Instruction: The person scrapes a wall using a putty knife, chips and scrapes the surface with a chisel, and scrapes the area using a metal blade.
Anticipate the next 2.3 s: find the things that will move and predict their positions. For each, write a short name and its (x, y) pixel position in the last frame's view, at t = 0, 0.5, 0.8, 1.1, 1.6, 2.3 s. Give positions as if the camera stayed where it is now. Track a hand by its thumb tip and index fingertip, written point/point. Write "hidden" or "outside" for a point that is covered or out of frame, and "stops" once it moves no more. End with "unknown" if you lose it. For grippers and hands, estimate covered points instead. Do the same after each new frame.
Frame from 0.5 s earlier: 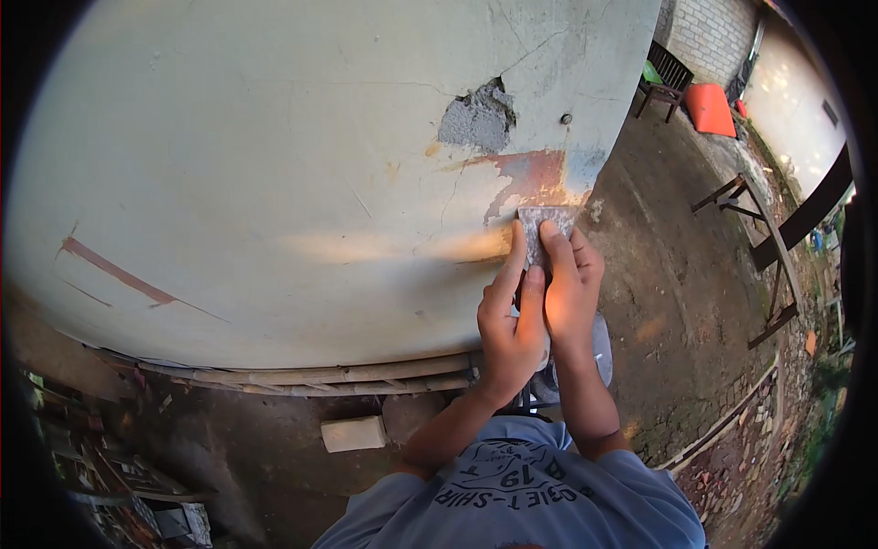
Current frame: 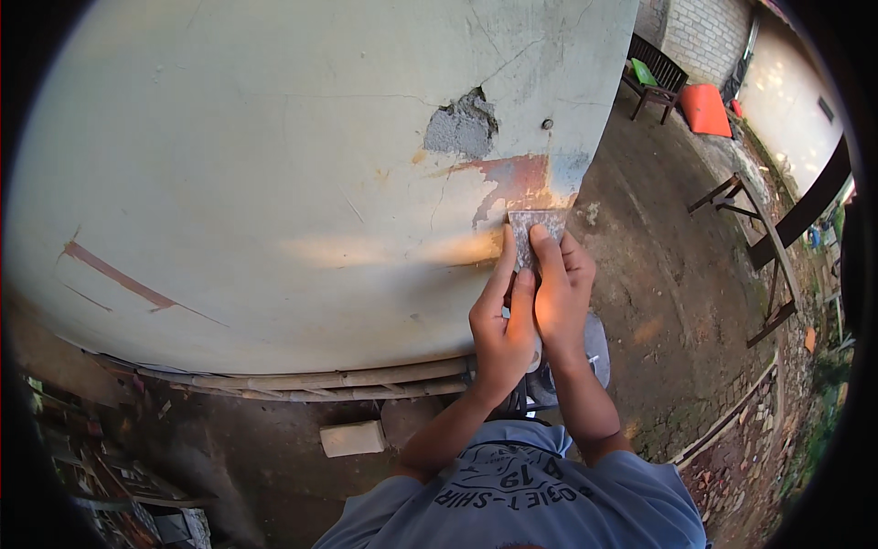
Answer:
metal putty knife: (534, 239) (530, 233) (524, 266) (523, 275) stops
left hand: (524, 272)/(502, 225) (518, 269)/(500, 229) (517, 298)/(498, 257) (513, 307)/(496, 266) stops
right hand: (542, 227)/(524, 234) (538, 228)/(523, 234) (530, 260)/(517, 271) (528, 268)/(513, 278) stops

